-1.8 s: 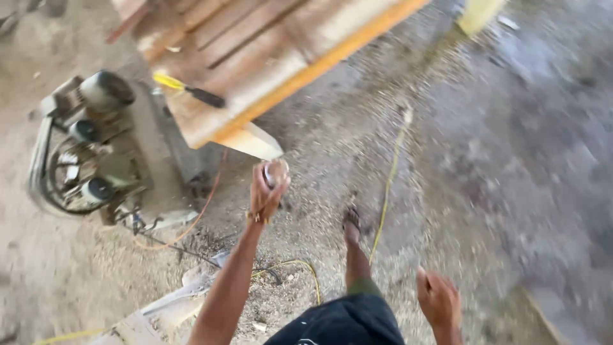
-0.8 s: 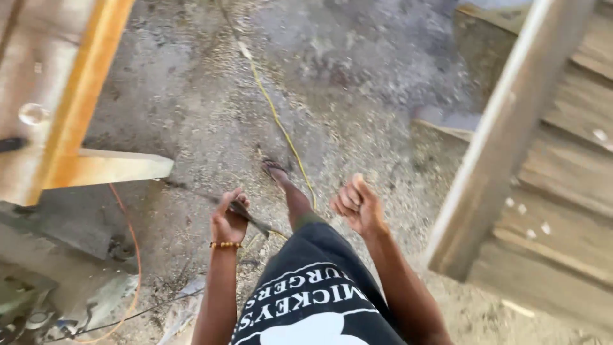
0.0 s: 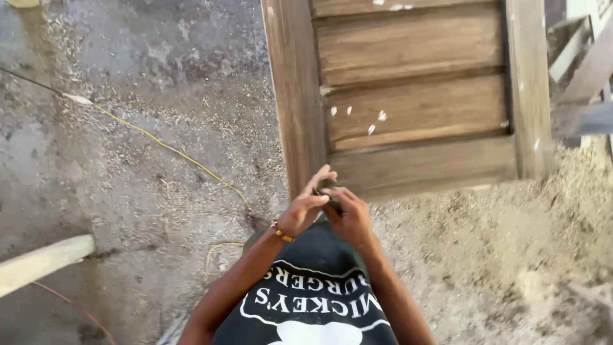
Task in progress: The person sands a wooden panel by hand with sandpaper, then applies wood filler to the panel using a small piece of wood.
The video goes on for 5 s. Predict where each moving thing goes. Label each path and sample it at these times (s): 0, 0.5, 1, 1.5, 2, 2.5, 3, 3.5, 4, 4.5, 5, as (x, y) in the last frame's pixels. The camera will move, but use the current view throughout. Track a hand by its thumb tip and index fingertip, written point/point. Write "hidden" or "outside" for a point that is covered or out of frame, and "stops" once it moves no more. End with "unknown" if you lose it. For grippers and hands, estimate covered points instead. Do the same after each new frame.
folded gray-green sandpaper: (329, 193) (414, 64) (341, 70) (346, 70) (348, 76) (345, 75) (355, 70) (355, 76) (342, 87) (346, 88) (346, 81)
left hand: (318, 196)/(326, 167) (282, 81)/(263, 72) (276, 77)/(266, 82) (276, 75)/(267, 81) (277, 77)/(269, 83) (277, 75)/(269, 83) (278, 75)/(269, 83) (280, 79)/(271, 88) (279, 77)/(268, 87) (278, 78)/(269, 90) (278, 78)/(272, 91)
right hand: (325, 202)/(324, 191) (410, 84)/(401, 74) (334, 90)/(326, 81) (336, 97)/(324, 81) (333, 97)/(324, 83) (342, 98)/(329, 86) (348, 91)/(333, 82) (350, 94)/(340, 86) (340, 96)/(337, 94) (347, 95)/(338, 94) (349, 88)/(339, 92)

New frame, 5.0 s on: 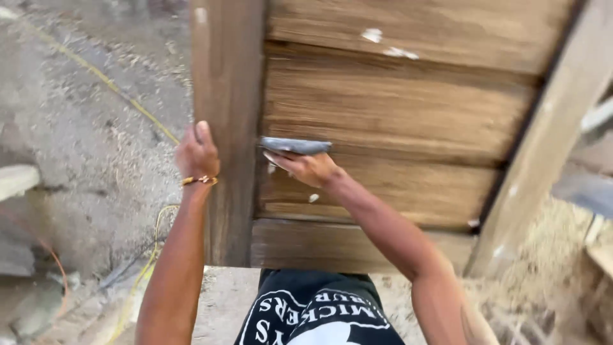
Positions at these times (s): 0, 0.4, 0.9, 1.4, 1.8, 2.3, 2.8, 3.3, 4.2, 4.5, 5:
folded gray-green sandpaper: (295, 147) (417, 158) (331, 209) (327, 204) (357, 163) (377, 166) (445, 173) (495, 179) (487, 174) (487, 175) (474, 175)
left hand: (203, 123)/(200, 130) (201, 124)/(195, 128) (222, 137)/(208, 123) (215, 145)/(220, 133) (265, 85)/(272, 81) (456, 33)/(499, 13) (466, 33)/(506, 15) (460, 29)/(496, 10) (467, 27)/(504, 7) stops
right hand: (292, 164)/(285, 155) (409, 180)/(401, 164) (339, 196)/(347, 198) (342, 203)/(345, 213) (348, 152)/(362, 171) (376, 164)/(387, 173) (446, 166)/(453, 179) (478, 163)/(498, 177) (482, 161)/(492, 172) (481, 162)/(484, 170) (477, 164)/(481, 170)

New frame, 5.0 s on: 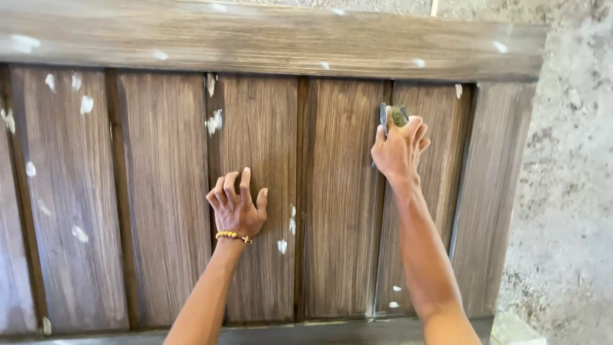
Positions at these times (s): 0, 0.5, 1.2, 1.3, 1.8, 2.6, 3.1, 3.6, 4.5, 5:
folded gray-green sandpaper: (394, 117) (381, 264) (388, 299) (391, 272) (297, 247) (315, 89) (306, 96) (310, 89) (297, 267) (302, 222)
left hand: (264, 185)/(246, 165) (263, 186)/(245, 167) (260, 193)/(243, 175) (258, 194)/(241, 175) (215, 168)/(188, 142) (205, 166)/(171, 135) (203, 158)/(167, 126) (203, 165)/(167, 134) stops
right hand: (381, 117)/(387, 105) (370, 268)/(375, 252) (378, 307)/(379, 300) (376, 294)/(378, 281) (284, 254)/(291, 238) (295, 110)/(305, 95) (300, 102)/(315, 82) (313, 103)/(323, 91) (295, 265)/(306, 264) (294, 223)/(301, 214)

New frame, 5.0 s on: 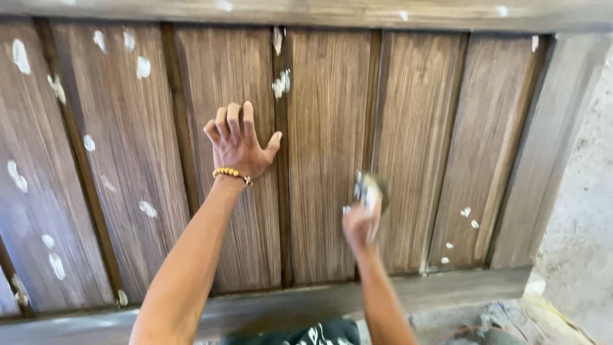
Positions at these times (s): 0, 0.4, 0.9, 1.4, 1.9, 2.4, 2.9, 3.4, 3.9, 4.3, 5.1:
folded gray-green sandpaper: (370, 191) (368, 212) (377, 216) (354, 245) (369, 231) (359, 246) (362, 169) (353, 194) (361, 145) (326, 185) (276, 227)
left hand: (276, 134)/(245, 102) (275, 134)/(243, 104) (285, 209)/(245, 199) (267, 297)/(248, 301) (269, 301)/(248, 305) (268, 297)/(248, 302) (266, 298)/(246, 303) (265, 300)/(246, 305) (266, 298)/(245, 304) (265, 302)/(243, 306) (221, 299)/(190, 313)
right hand: (362, 192)/(368, 183) (359, 213)/(379, 200) (392, 225)/(379, 230) (372, 252)/(365, 260) (379, 250)/(368, 255) (377, 262)/(368, 265) (381, 189)/(371, 189) (375, 222)/(372, 222) (377, 162)/(371, 164) (340, 189)/(336, 192) (296, 224)/(283, 237)

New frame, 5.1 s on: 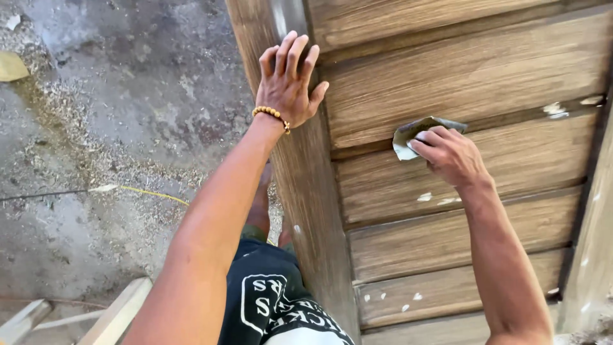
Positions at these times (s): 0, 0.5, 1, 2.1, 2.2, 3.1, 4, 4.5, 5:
folded gray-green sandpaper: (421, 134) (424, 134) (389, 141) (367, 150) (383, 145) (372, 148) (434, 152) (503, 139) (569, 129)
left hand: (324, 84)/(314, 46) (323, 85)/(313, 47) (321, 85)/(311, 46) (325, 85)/(318, 45) (326, 86)/(319, 47) (333, 84)/(330, 45) outside outside outside
right hand: (428, 155)/(413, 144) (440, 149)/(427, 140) (375, 162)/(367, 150) (353, 173)/(343, 160) (357, 173)/(347, 160) (375, 167)/(370, 163) (424, 137)/(446, 145) (569, 109)/(592, 115) (560, 115)/(577, 119)

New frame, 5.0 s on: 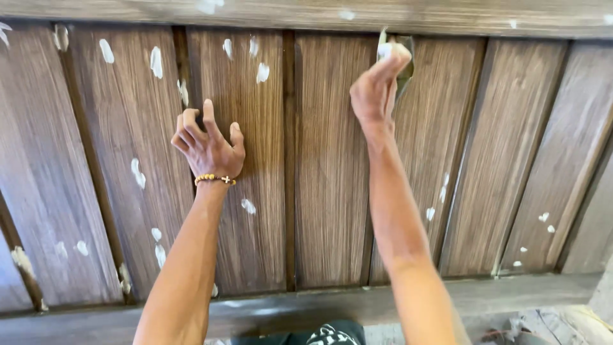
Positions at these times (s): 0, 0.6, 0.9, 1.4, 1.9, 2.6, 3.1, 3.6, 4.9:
folded gray-green sandpaper: (399, 59) (388, 71) (389, 75) (386, 83) (384, 129) (391, 105) (394, 86) (374, 243) (284, 231)
left hand: (233, 134)/(205, 110) (233, 135)/(202, 109) (233, 138)/(204, 112) (235, 141)/(208, 117) (233, 131)/(205, 106) (233, 134)/(206, 110) (232, 134)/(205, 110) (234, 136)/(206, 111) (208, 138)/(182, 112)
right hand: (381, 63)/(391, 50) (382, 99)/(400, 79) (382, 106)/(399, 88) (380, 115)/(399, 98) (367, 144)/(379, 124) (373, 100)/(389, 77) (374, 99)/(391, 78) (363, 242)/(371, 238) (275, 246)/(279, 233)

